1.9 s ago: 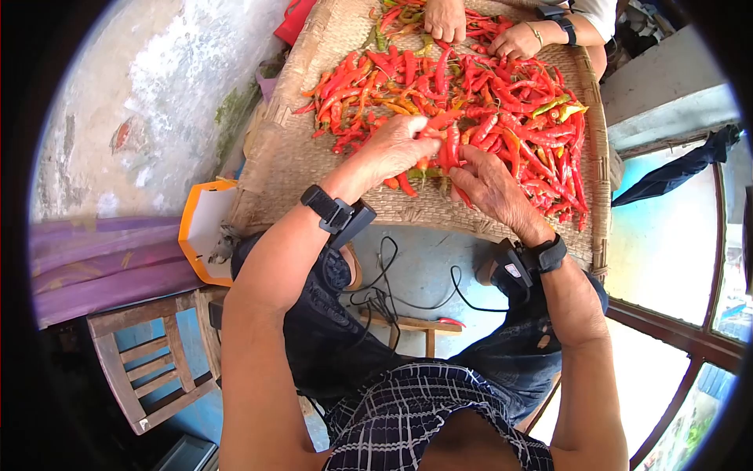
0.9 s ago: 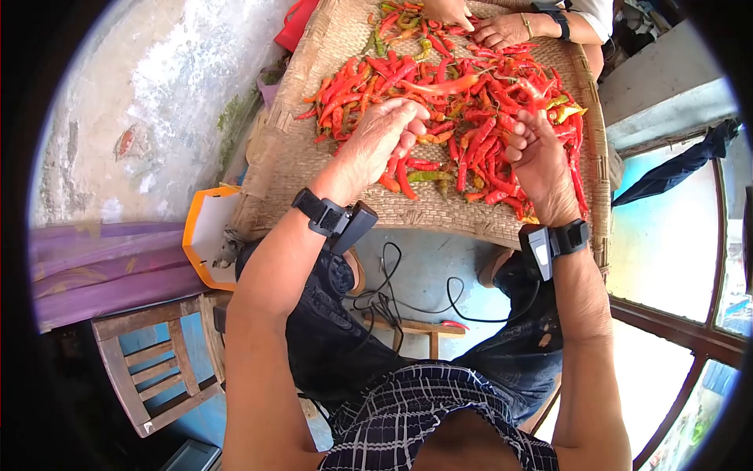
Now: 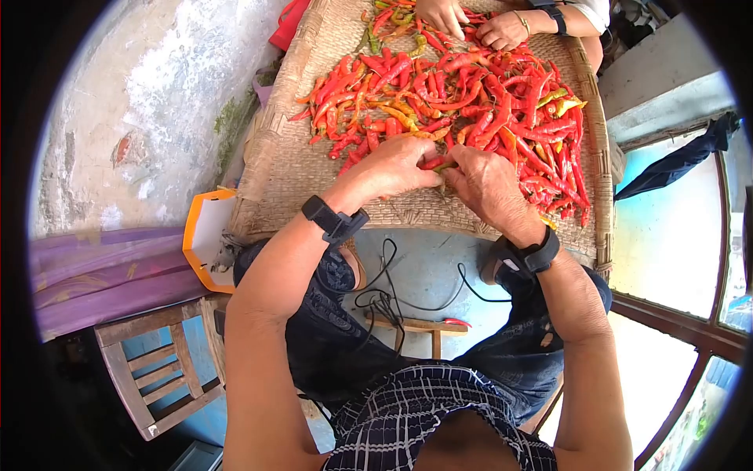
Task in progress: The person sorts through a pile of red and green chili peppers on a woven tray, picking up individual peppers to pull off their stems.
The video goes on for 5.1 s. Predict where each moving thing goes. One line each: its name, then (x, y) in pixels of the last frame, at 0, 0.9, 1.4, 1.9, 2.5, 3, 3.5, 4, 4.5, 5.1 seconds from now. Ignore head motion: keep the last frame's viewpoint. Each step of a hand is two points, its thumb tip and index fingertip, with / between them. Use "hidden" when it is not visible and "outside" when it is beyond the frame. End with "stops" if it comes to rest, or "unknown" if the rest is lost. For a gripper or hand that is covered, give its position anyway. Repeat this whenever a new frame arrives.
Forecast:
yellow-green chili pepper: (445, 166) (534, 102) (534, 102) (534, 102) (534, 102) (534, 102) (534, 102) (534, 102) hidden hidden
long yellow chili pepper: hidden (436, 123) (437, 94) (547, 96) (535, 131) stops
small orange chili pepper: hidden hidden (442, 140) (439, 107) (457, 133) (510, 118) hidden hidden hidden hidden
plump red chili pepper: hidden hidden hidden hidden hidden hidden (448, 110) (478, 116) (550, 110) (550, 110)
red chili pepper: hidden hidden hidden hidden hidden hidden (411, 181) (402, 187) (446, 148) hidden
left hand: (434, 179)/(424, 165) (430, 142)/(427, 128) (440, 118)/(450, 125) (444, 127)/(451, 134) (453, 165)/(445, 166) (418, 168)/(426, 162) (447, 129)/(452, 100) (446, 127)/(452, 112) (461, 164)/(467, 133) (426, 169)/(418, 141)
right hand: (451, 174)/(454, 161) (491, 145)/(493, 136) (441, 161)/(443, 158) (531, 104)/(517, 118) (457, 150)/(457, 156) (517, 125)/(518, 95) (469, 152)/(469, 142) (458, 145)/(454, 153) (450, 156)/(445, 163) (545, 104)/(521, 106)

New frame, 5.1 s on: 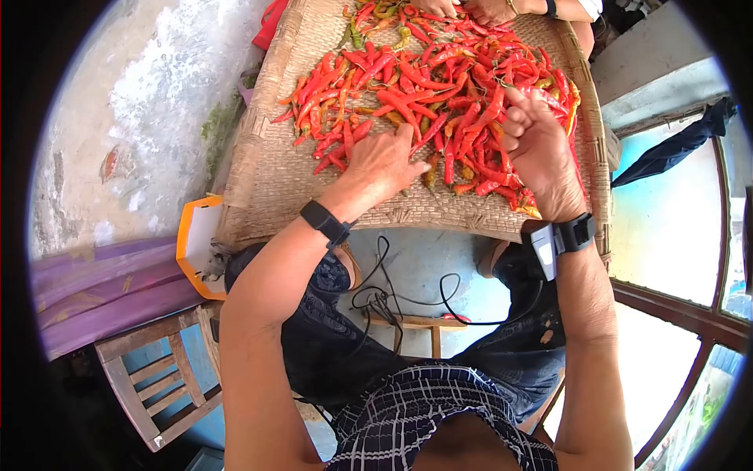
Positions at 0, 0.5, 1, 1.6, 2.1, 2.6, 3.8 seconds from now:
long red chili pepper: (431, 132) (447, 116) (521, 97) hidden hidden hidden hidden
large red chili pepper: hidden (402, 177) (415, 167) (430, 163) (441, 165) hidden hidden
slim orange-red chili pepper: hidden hidden hidden (409, 116) (421, 121) (393, 138) (401, 153)
left hand: (414, 164)/(405, 136) (417, 134)/(417, 122) (425, 119)/(426, 126) (431, 136)/(433, 122) (445, 135)/(442, 133) (389, 85)/(399, 85) (375, 152)/(379, 139)
right hand: (536, 92)/(511, 95) (442, 147)/(441, 155) (548, 89)/(523, 94) (450, 138)/(449, 151) (430, 152)/(432, 164) (550, 94)/(541, 103) (462, 151)/(456, 151)

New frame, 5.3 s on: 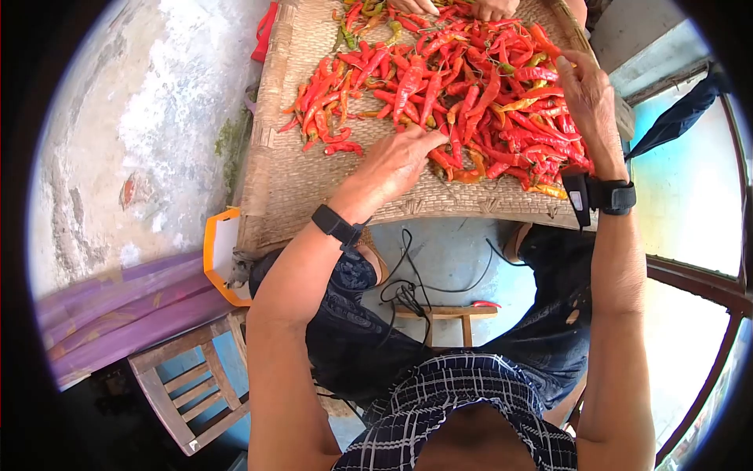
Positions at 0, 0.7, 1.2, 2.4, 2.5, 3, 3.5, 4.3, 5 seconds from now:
long red chili pepper: hidden hidden (421, 137) (460, 92) (509, 55) hidden hidden hidden hidden
small olive-green chili pepper: (435, 159) (435, 159) (435, 159) (435, 159) (435, 159) (434, 156) (430, 144) (458, 166) (545, 67)
left hand: (421, 158)/(441, 138) (411, 117)/(405, 118) (418, 104)/(421, 117) (429, 114)/(434, 117) (439, 145)/(431, 140) (420, 169)/(421, 149) (412, 160)/(409, 143) (454, 165)/(450, 160) (425, 109)/(410, 74)
right hand: (558, 58)/(562, 56) (477, 170)/(484, 165) (555, 70)/(561, 54) (477, 125)/(489, 122) (519, 90)/(531, 90) (457, 173)/(458, 168) (473, 133)/(474, 136) (486, 164)/(481, 159) (535, 113)/(533, 100)

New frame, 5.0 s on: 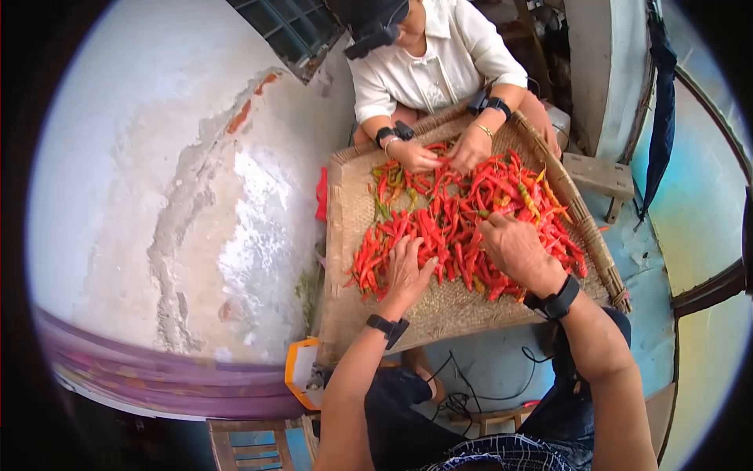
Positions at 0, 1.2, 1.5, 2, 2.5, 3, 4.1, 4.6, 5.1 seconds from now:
red chili pepper: hidden hidden hidden (424, 253) (432, 242) (475, 221) hidden hidden hidden
long red chili pepper: hidden hidden hidden hidden hidden hidden (431, 259) (472, 213) hidden
slim red chili pepper: hidden hidden hidden hidden hidden hidden hidden (425, 263) (435, 277)
left hand: (433, 262)/(419, 239) (420, 286)/(418, 270) (433, 272)/(437, 255) (430, 279)/(428, 276) (429, 271)/(423, 266) (421, 267)/(416, 249) (420, 283)/(419, 265) (411, 282)/(412, 268) (423, 285)/(427, 272)
right hand: (496, 245)/(491, 237) (483, 267)/(481, 259) (473, 303)/(466, 298) (471, 283)/(467, 282) (495, 223)/(486, 207) (488, 232)/(496, 230) (468, 263)/(457, 250) (496, 219)/(495, 215) (460, 278)/(447, 264)

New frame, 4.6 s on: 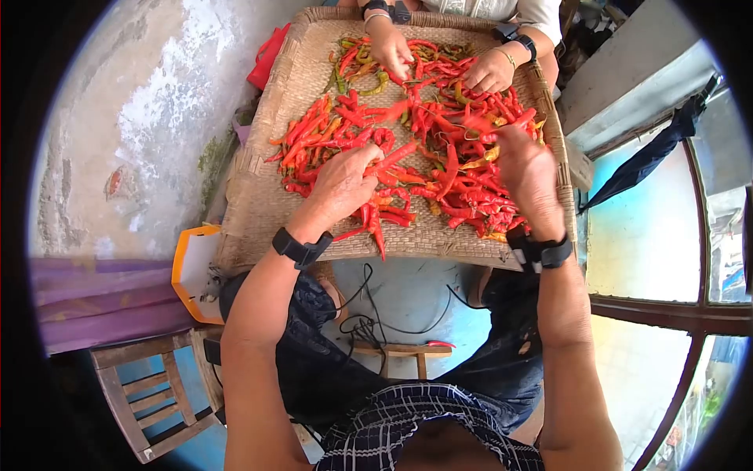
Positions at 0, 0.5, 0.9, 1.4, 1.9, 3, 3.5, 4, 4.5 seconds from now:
slim red chili pepper: (394, 157) (405, 178) (523, 122) hidden hidden hidden hidden hidden hidden
olive-yellow chili pepper: hidden hidden hidden hidden hidden (535, 136) (502, 189) stops
left hand: (368, 175)/(375, 158) (387, 183)/(399, 169) (364, 165)/(368, 153) (349, 160)/(357, 143) (388, 201)/(392, 193) (386, 199)/(390, 194) (400, 212)/(400, 195) (388, 213)/(389, 208) (374, 184)/(376, 181)
right hand: (502, 142)/(502, 137) (436, 189)/(428, 167) (524, 136)/(523, 125) (438, 196)/(437, 186) (527, 128)/(539, 116) (547, 126)/(540, 123) (558, 128)/(564, 122) (448, 189)/(441, 174) (434, 211)/(434, 205)

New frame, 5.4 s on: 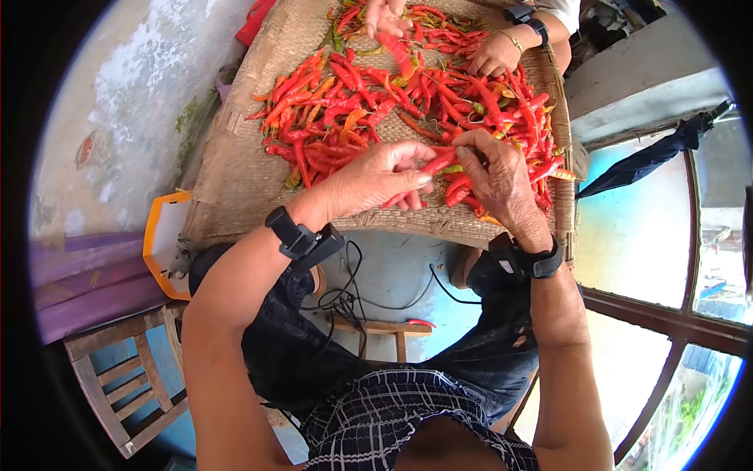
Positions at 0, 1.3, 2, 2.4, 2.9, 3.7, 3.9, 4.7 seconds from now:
curved green chili pepper: hidden hidden (422, 140) (438, 143) (430, 133) (421, 110) (399, 89) (507, 96)
pointed red chili pepper: hidden hidden (392, 122) (399, 135) (405, 142) (417, 190) (426, 196) hidden
left hand: (431, 165)/(435, 164) (392, 193)/(417, 156) (423, 143)/(425, 145) (427, 153)/(425, 150) (410, 142)/(413, 136) (405, 129)/(417, 137) (384, 106)/(395, 111) (391, 152)/(396, 140)
right hand: (464, 152)/(462, 146) (471, 147)/(471, 127) (414, 166)/(422, 155) (439, 153)/(440, 144) (455, 152)/(456, 150) (409, 185)/(409, 179) (423, 190)/(422, 193) (504, 107)/(496, 101)

